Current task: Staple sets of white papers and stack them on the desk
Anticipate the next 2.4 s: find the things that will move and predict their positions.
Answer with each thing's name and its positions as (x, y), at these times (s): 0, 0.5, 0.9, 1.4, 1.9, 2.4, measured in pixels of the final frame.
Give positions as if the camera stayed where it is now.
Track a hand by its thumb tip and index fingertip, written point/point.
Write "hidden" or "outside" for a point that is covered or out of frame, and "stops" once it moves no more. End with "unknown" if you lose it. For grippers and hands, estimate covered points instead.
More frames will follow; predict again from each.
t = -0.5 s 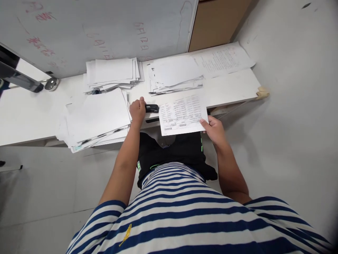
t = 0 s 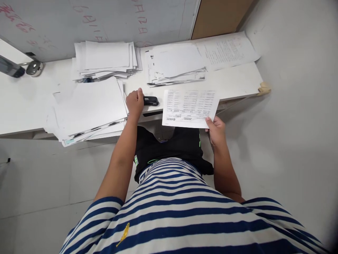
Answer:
printed white paper set: (190, 109) (177, 92) (110, 56) (103, 57) stops
right hand: (206, 117)/(203, 118) (193, 100)/(191, 102) (128, 55)/(133, 63) (136, 65)/(140, 59) (171, 73)/(178, 64) unknown

